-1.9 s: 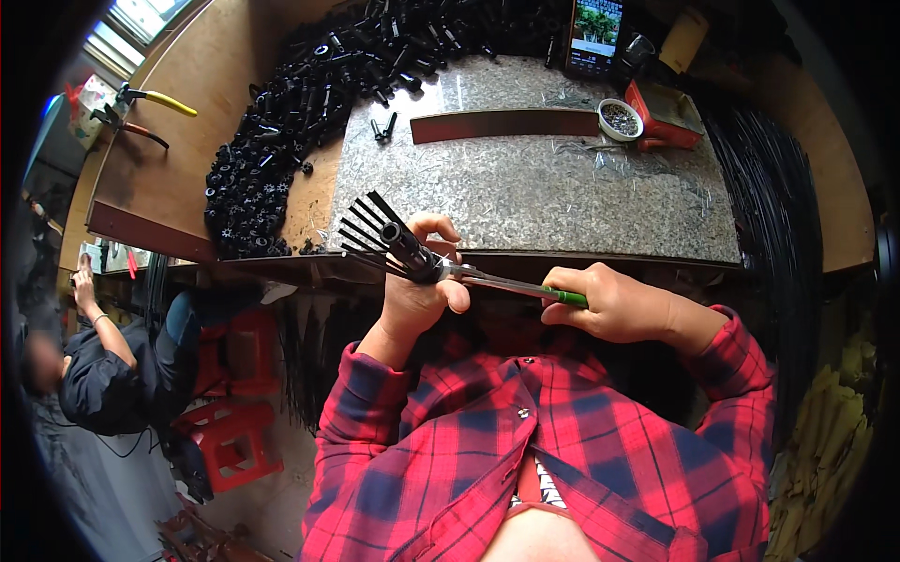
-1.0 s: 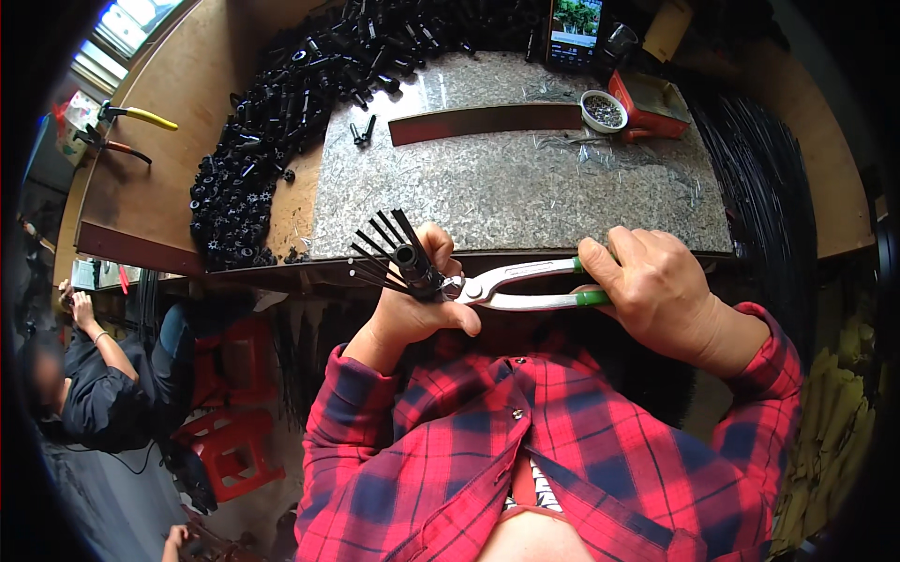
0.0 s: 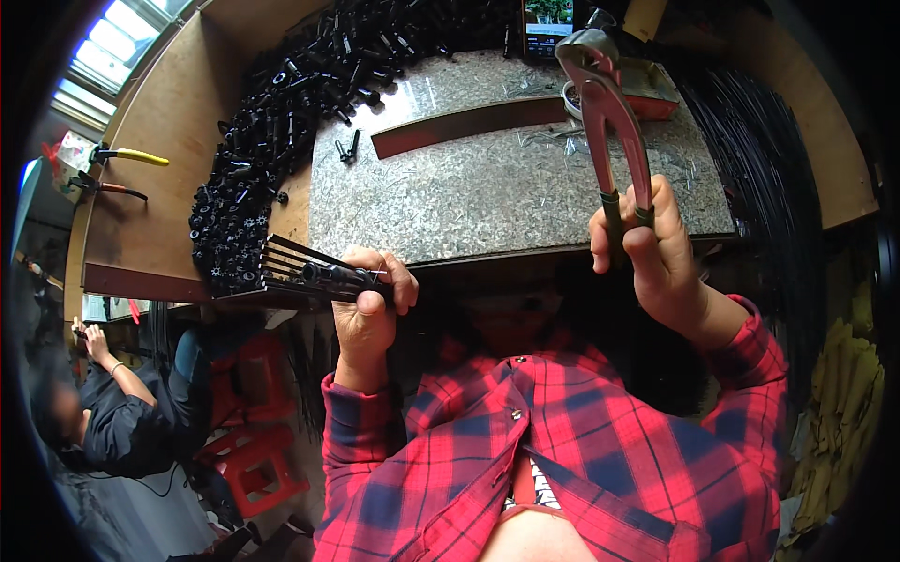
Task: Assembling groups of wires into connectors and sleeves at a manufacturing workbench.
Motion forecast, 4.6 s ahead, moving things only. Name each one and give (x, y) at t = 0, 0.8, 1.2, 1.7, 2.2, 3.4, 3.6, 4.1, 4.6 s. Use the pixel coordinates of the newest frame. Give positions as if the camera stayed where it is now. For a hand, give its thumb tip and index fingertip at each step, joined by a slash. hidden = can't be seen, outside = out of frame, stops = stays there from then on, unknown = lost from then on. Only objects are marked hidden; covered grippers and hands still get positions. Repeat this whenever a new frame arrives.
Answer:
green-handled metal pincers: (616, 148) (529, 228) (526, 248) (542, 242) (549, 226) (521, 251) (522, 272) (529, 336) (529, 317)
black rib bundle with long tubular sleeve: (323, 275) (375, 286) (391, 268) (378, 270) (355, 286) (392, 259) (385, 277) (401, 317) (393, 291)
left hand: (363, 311)/(384, 275) (452, 338)/(412, 260) (471, 304)/(425, 240) (438, 285)/(412, 260) (404, 319)/(410, 276) (470, 287)/(422, 267) (454, 318)/(419, 280) (468, 355)/(455, 290) (460, 339)/(453, 274)
right hand: (632, 232)/(624, 215) (577, 216)/(594, 191) (575, 234)/(603, 232) (594, 238)/(620, 222) (599, 230)/(623, 211) (580, 239)/(605, 240) (571, 279)/(602, 267) (584, 389)/(556, 349) (577, 350)/(581, 343)

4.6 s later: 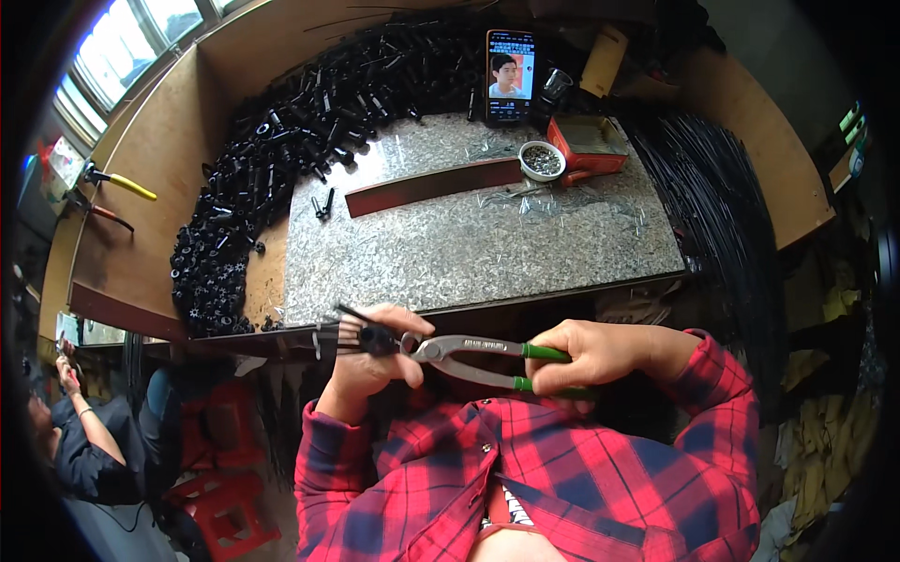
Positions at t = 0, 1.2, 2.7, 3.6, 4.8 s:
green-handled metal pincers: (488, 361) (477, 330) (504, 156) (478, 252) (449, 307)
black rib bundle with long tubular sleeve: (366, 339) (379, 318) (351, 321) (411, 312) (402, 318)
left hand: (426, 381)/(419, 324) (447, 364)/(423, 308) (423, 347)/(389, 291) (472, 343)/(425, 277) (460, 353)/(415, 284)
right hand: (532, 387)/(537, 382) (529, 346)/(493, 322) (538, 163)/(538, 162) (446, 306)/(444, 303) (434, 336)/(427, 319)

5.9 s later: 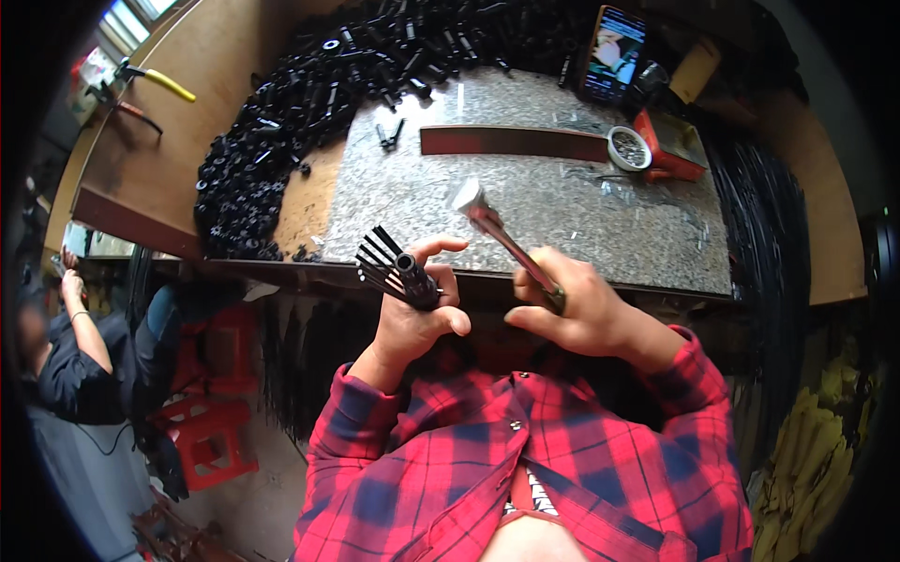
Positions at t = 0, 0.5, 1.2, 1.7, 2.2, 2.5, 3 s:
green-handled metal pincers: (515, 250) (513, 310) (522, 317) (539, 309) (552, 323) (550, 316) (670, 240)
black rib bundle with long tubular sleeve: (405, 273) (405, 276) (420, 289) (403, 285) (408, 301) (395, 286) (267, 259)
left hand: (477, 329)/(460, 243) (482, 327)/(468, 271) (497, 326)/(472, 268) (485, 333)/(460, 259) (483, 318)/(472, 297) (469, 297)/(457, 272) (302, 232)/(313, 260)
right hand: (515, 317)/(520, 275) (563, 312)/(538, 269) (579, 315)/(545, 266) (582, 310)/(546, 261) (577, 327)/(540, 282) (558, 330)/(529, 278) (540, 289)/(553, 246)

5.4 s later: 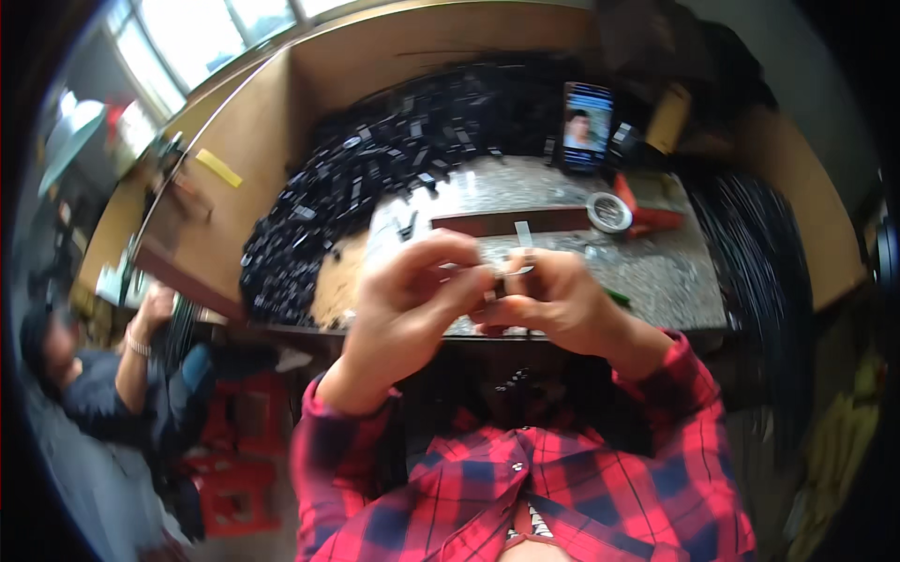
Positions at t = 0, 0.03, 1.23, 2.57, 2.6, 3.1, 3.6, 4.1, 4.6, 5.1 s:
bundle of thin black ribs on a wire: (506, 298) (502, 290) (510, 288) (515, 283) (515, 283) (510, 288) (500, 287) (494, 286) (493, 313) (496, 350)
short round black connector cap: hidden hidden hidden (486, 224) (486, 224) (480, 224) (469, 233) (468, 233) (472, 270) (477, 303)
left hand: (478, 278)/(480, 260) (481, 276)/(483, 257) (359, 236)/(358, 223) (469, 235)/(479, 201) (469, 237)/(479, 201) (474, 242)/(471, 206) (458, 246)/(465, 214) (451, 245)/(461, 214) (445, 282)/(463, 259) (459, 319)/(486, 285)
right hand: (493, 305)/(501, 301) (497, 302)/(505, 298) (494, 279)/(509, 271) (500, 262)/(514, 260) (500, 263)/(514, 261) (492, 269)/(502, 263) (486, 268)/(490, 271) (479, 262)/(491, 273) (480, 298)/(464, 301) (483, 338)/(467, 345)

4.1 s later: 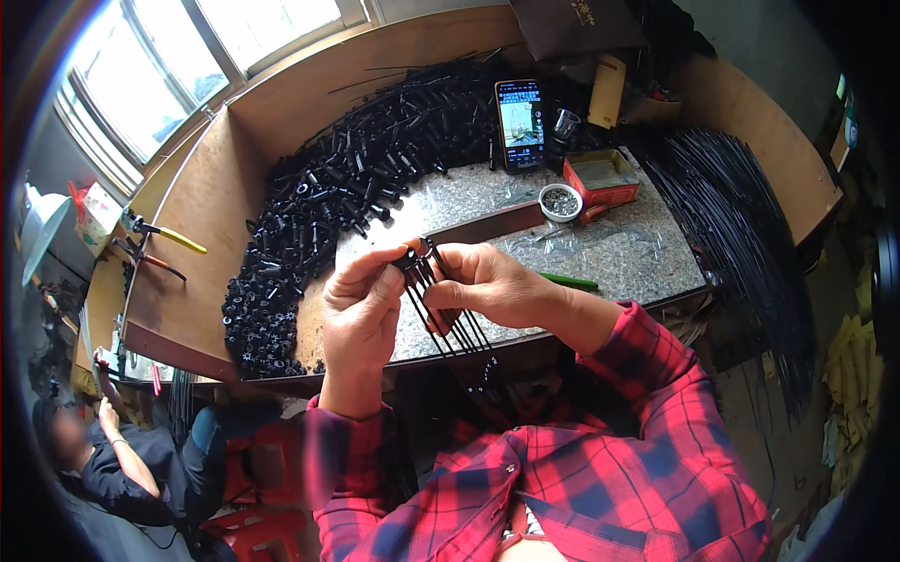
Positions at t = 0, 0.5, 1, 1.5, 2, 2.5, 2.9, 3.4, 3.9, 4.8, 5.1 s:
green-handled metal pincers: (548, 281) (548, 281) (548, 281) (548, 281) (548, 281) (548, 281) (548, 281) (506, 284) (514, 253) (495, 307) (501, 315)
bundle of thin black ribs on a wire: (444, 305) (445, 331) (453, 367) (453, 318) (431, 333) (423, 353) (423, 358) (413, 349) hidden hidden hidden
short round black connector cap: (406, 260) (413, 296) (421, 327) (395, 277) (387, 292) (386, 324) (380, 324) (384, 328) (403, 346) (426, 344) (425, 345)
left hand: (394, 275)/(396, 244) (391, 312)/(402, 288) (406, 346)/(427, 308) (418, 299)/(395, 263) (403, 309)/(382, 281) (407, 328)/(397, 311) (403, 317)/(376, 287) (404, 317)/(380, 298) (432, 336)/(422, 338) (471, 342)/(427, 309) (475, 338)/(442, 323)
right hand: (426, 285)/(441, 291) (432, 319)/(421, 324) (440, 357)/(429, 366) (429, 322)/(443, 316) (416, 325)/(414, 322) (404, 347)/(418, 336) (402, 348)/(418, 331) (531, 305)/(545, 282) (536, 292)/(555, 282) (537, 303)/(537, 271) (548, 317)/(552, 293)

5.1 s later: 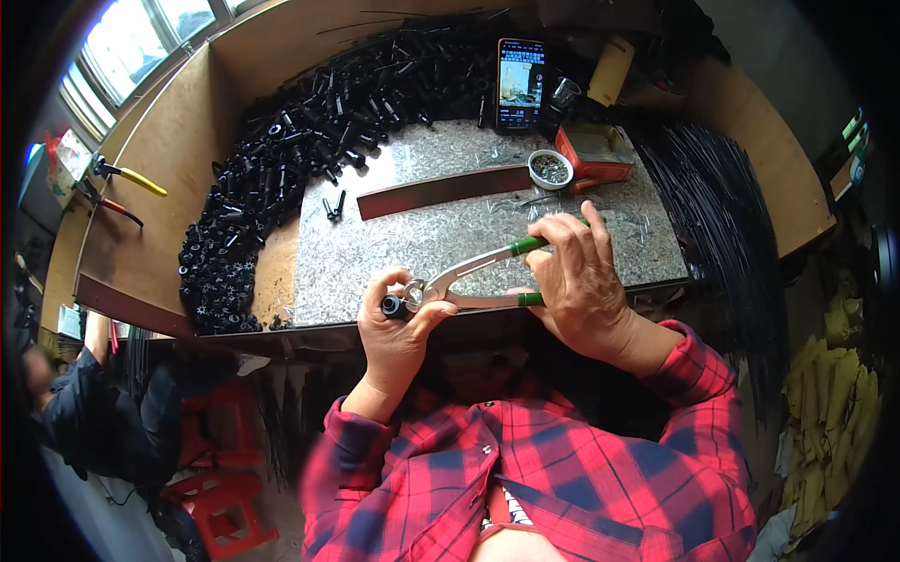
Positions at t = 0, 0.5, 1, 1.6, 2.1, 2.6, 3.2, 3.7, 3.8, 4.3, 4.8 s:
green-handled metal pincers: (487, 278) (478, 350) (462, 351) (472, 348) (473, 326) (466, 326) (486, 288) (529, 154) (520, 161) (510, 164) (514, 151)
short round black connector cap: (392, 305) (399, 328) (375, 323) (387, 327) (399, 328) (400, 325) (403, 320) (392, 351) stops
left hand: (448, 301)/(412, 282) (450, 371)/(428, 312) (430, 355)/(408, 317) (445, 367)/(420, 325) (447, 374)/(429, 300) (451, 363)/(424, 294) (464, 342)/(407, 285) (448, 384)/(399, 301) stops
right hand: (530, 286)/(538, 260) (522, 381)/(521, 358) (515, 364)/(514, 362) (520, 371)/(523, 375) (534, 336)/(495, 293) (514, 340)/(487, 315) (521, 291)/(522, 274) (563, 168)/(567, 161) (556, 170)/(559, 164) (550, 169)/(549, 169) (545, 164)/(549, 159)

